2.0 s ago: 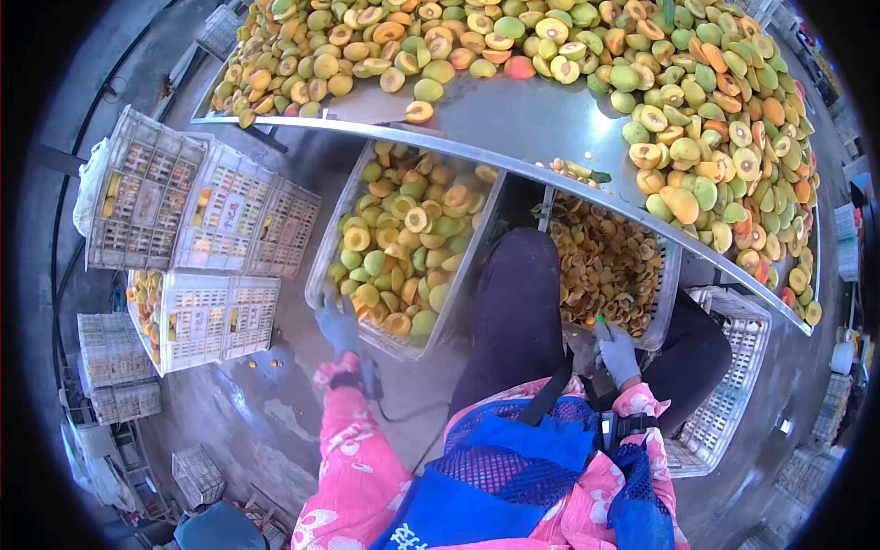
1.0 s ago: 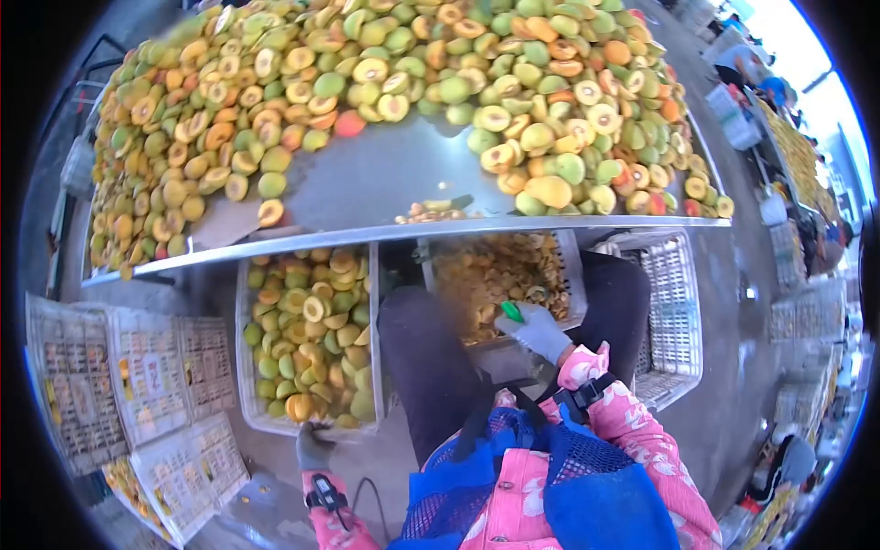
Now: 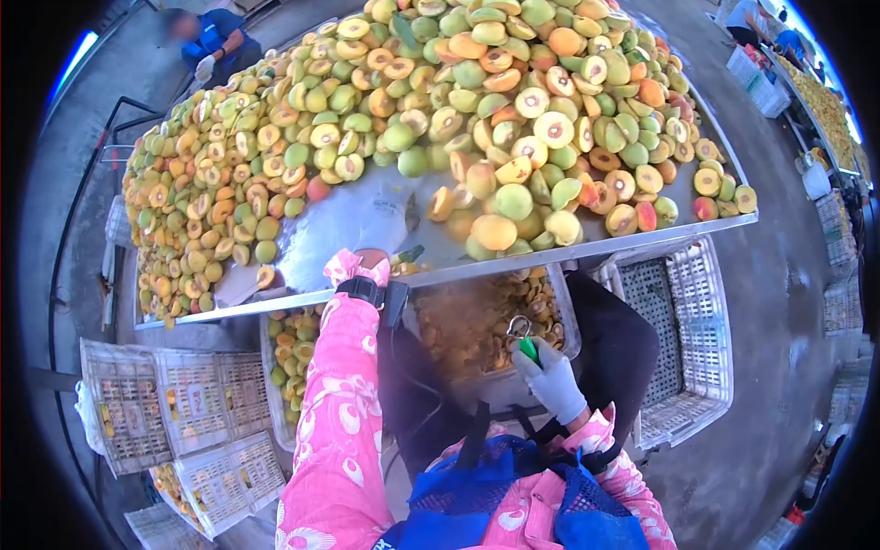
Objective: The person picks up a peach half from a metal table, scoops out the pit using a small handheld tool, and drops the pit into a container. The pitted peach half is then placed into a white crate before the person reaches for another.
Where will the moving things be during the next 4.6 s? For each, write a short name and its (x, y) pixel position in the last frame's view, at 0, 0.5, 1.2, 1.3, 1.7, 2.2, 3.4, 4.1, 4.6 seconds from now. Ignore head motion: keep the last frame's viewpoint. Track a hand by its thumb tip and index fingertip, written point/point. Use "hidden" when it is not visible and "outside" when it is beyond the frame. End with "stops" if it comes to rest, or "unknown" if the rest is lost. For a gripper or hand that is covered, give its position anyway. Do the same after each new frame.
green-handled pitting tool: (525, 342) (449, 339) (426, 383) (430, 379) (441, 394) (455, 332) (432, 352) (427, 367) (440, 396)
yellow peach half: (410, 203) (398, 291) (409, 386) (414, 389) (434, 372) hidden hidden hidden hidden
orange-yellow peach half: (441, 203) (441, 203) (441, 203) (441, 203) (441, 203) (441, 203) (421, 328) (416, 341) (437, 341)
left hand: (412, 218)/(408, 191) (369, 272)/(403, 265) (382, 350)/(414, 328) (393, 351)/(423, 333) (422, 326)/(450, 328) (302, 316)/(294, 314) (403, 321)/(413, 299) (390, 323)/(413, 295) (428, 329)/(432, 319)
right hand: (519, 355)/(522, 348) (452, 354)/(448, 366) (426, 385)/(421, 387) (429, 380)/(423, 394) (448, 370)/(445, 418) (450, 333)/(457, 343) (433, 355)/(433, 357) (430, 365)/(427, 393) (443, 365)/(437, 414)

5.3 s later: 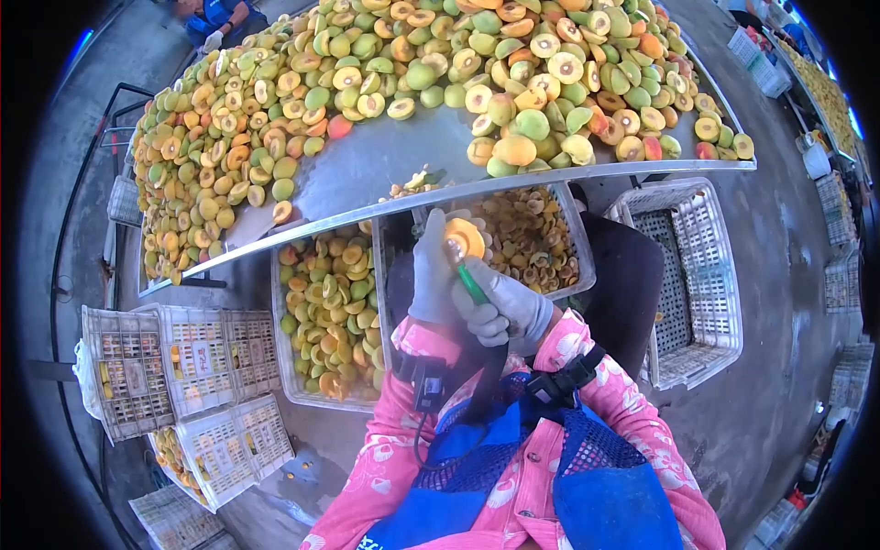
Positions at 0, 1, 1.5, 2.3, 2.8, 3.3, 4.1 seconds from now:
green-handled pitting tool: (465, 275) (480, 215) (523, 206) (490, 244) (494, 265) (497, 228) (490, 212)
yellow-green peach half: (401, 107) (401, 107) (428, 118) (489, 213) (494, 230) hidden hidden
orange peach half: (481, 150) (481, 150) (481, 150) (481, 150) (481, 150) (481, 150) (466, 184)
left hand: (433, 210)/(465, 214) (323, 221)/(321, 219) (434, 109)/(417, 109) (463, 175)/(497, 185) (486, 197)/(512, 207) (460, 157)/(455, 138) (435, 160)/(471, 162)
right hand: (472, 258)/(468, 305) (479, 226)/(480, 207) (516, 215)/(521, 210) (489, 244)/(483, 266) (507, 242)/(494, 290) (493, 228)/(504, 240) (492, 219)/(488, 237)

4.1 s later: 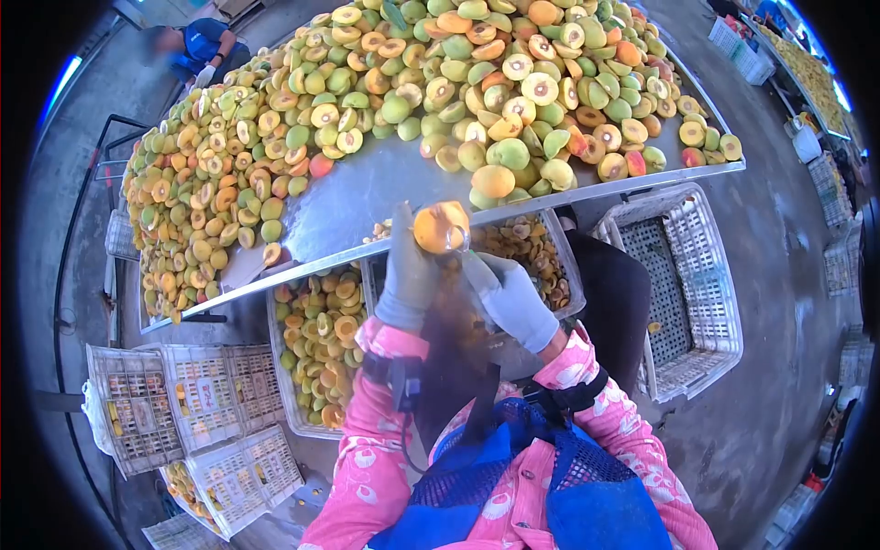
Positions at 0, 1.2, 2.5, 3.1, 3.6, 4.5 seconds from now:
green-handled pitting tool: (465, 256) (473, 311) (465, 312) (500, 269) (510, 271) (456, 297)
orange peach half: (440, 228) (468, 267) (463, 273) (432, 270) hidden hidden
pale yellow peach half: (448, 158) (448, 158) (448, 158) (448, 158) (446, 150) (443, 277)
left hand: (407, 207)/(445, 204) (447, 240)/(479, 235) (435, 252)/(448, 248) (410, 249)/(421, 253) (447, 163)/(431, 144) (411, 241)/(458, 248)
right hand: (467, 264)/(466, 280) (477, 286)/(466, 338) (479, 291)/(459, 338) (501, 264)/(490, 291) (504, 279)/(505, 285) (461, 288)/(451, 319)

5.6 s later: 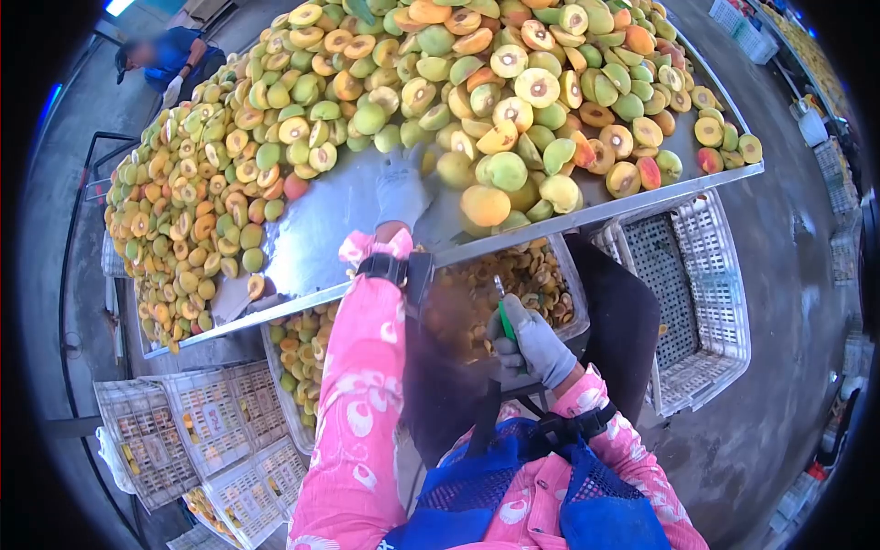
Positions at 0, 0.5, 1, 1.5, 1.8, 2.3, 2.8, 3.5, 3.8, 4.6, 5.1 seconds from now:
green-handled pitting tool: (503, 312) (449, 317) (445, 381) (475, 347) (505, 309) (454, 327) (439, 370) (445, 401) (457, 408) (446, 395) hidden
red-blushed peach half: (428, 162) (428, 290) (440, 346) (311, 344) hidden hidden hidden hidden hidden hidden hidden
yellow peach half with red patch: (455, 169) (455, 169) (455, 169) (455, 169) (456, 169) (424, 268) (424, 346) (441, 358) (454, 346) (437, 371) (439, 356)
left hand: (429, 171)/(419, 143) (388, 269)/(431, 253) (407, 323)/(445, 306) (316, 319)/(302, 313) (443, 194)/(440, 169) (404, 272)/(409, 234) (380, 341)/(421, 317) (414, 344)/(452, 337) (428, 339)/(446, 327) (377, 371)/(429, 335) (406, 359)/(434, 331)
right hand: (509, 294)/(495, 331) (450, 313)/(444, 347) (451, 358)/(446, 396) (483, 327)/(476, 374) (510, 291)/(495, 323) (462, 317)/(458, 356) (439, 372)/(441, 383) (450, 388)/(449, 428) (456, 381)/(448, 419) (441, 401)/(435, 395) (447, 395)/(453, 448)

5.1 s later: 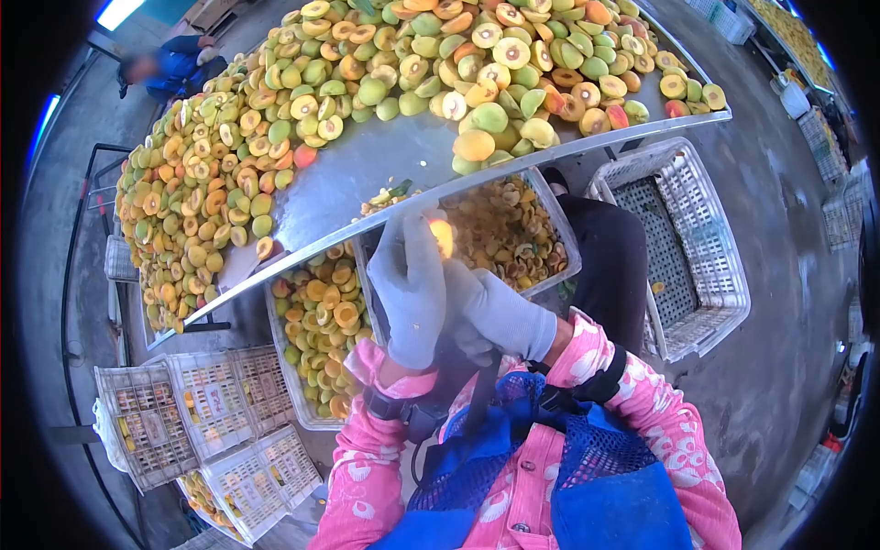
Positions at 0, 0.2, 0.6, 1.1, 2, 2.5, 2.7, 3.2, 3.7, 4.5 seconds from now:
green-handled pitting tool: hidden hidden hidden (442, 256) (443, 303) (439, 264) (468, 236) (520, 235) (464, 230) (461, 281)
yellow peach half with red patch: (437, 235) (443, 229) (442, 217) (404, 250) (411, 267) (347, 283) hidden hidden hidden hidden
large golden peach half: (474, 144) (474, 144) (474, 144) (474, 144) (474, 144) (474, 144) (474, 144) (478, 139) (445, 207) (445, 236)
peach pit with orange flesh: hidden hidden hidden hidden hidden (429, 253) (469, 211) hidden hidden hidden
left hand: (408, 215)/(432, 208) (410, 206)/(440, 204) (406, 189)/(433, 187) (360, 218)/(404, 199) (410, 232)/(439, 229) (331, 269)/(346, 257) (335, 313)/(335, 318) (485, 135)/(465, 113) (389, 189)/(452, 179) (430, 218)/(454, 221)
right hand: (446, 265)/(454, 327) (449, 248)/(456, 311) (446, 235)/(459, 303) (444, 259)/(444, 272) (451, 266)/(450, 334) (435, 269)/(449, 291) (463, 239)/(481, 237) (515, 241)/(517, 241) (469, 232)/(463, 242) (460, 251)/(461, 304)

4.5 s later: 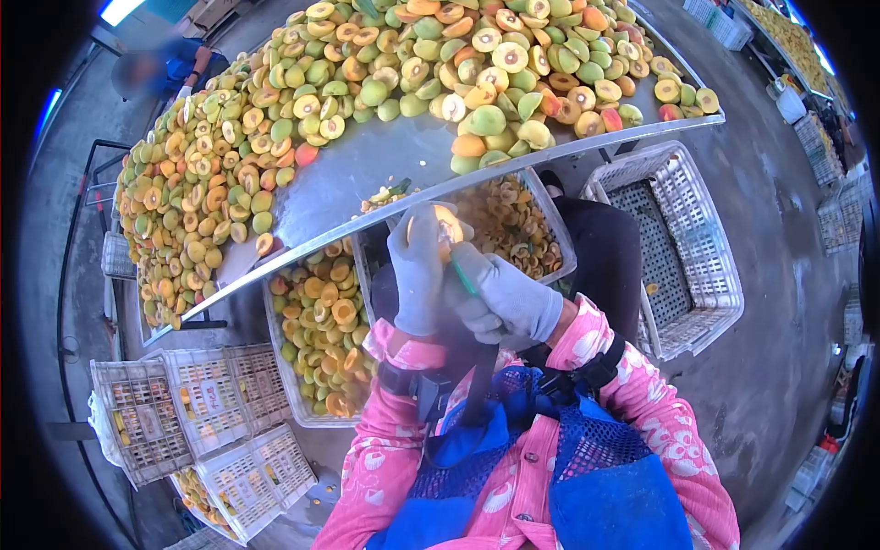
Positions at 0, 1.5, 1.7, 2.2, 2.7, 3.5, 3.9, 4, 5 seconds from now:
green-handled pitting tool: (459, 271) (450, 214) (442, 228) (440, 250) (455, 281) (463, 245) (492, 232) (492, 235) (453, 226)
deep orange peach half: (469, 146) (423, 177) (420, 191) (414, 225) (432, 235) hidden hidden hidden hidden
green-skinned peach half: (374, 92) (374, 92) (374, 92) (374, 92) (374, 92) (374, 92) (374, 90) (377, 90) (440, 199)
left hand: (431, 210)/(454, 214) (372, 175)/(407, 172) (397, 185)/(420, 181) (373, 204)/(420, 191) (418, 209)/(444, 202) (294, 251)/(290, 251) (405, 117)/(393, 99) (409, 112)/(394, 96) (411, 172)/(444, 167)
right hand: (459, 242)/(459, 293) (451, 215)/(455, 230) (446, 226)/(445, 241) (437, 252)/(437, 267) (454, 248)/(455, 303) (464, 229)/(465, 266) (484, 226)/(489, 246) (485, 225)/(491, 247) (451, 218)/(449, 258)

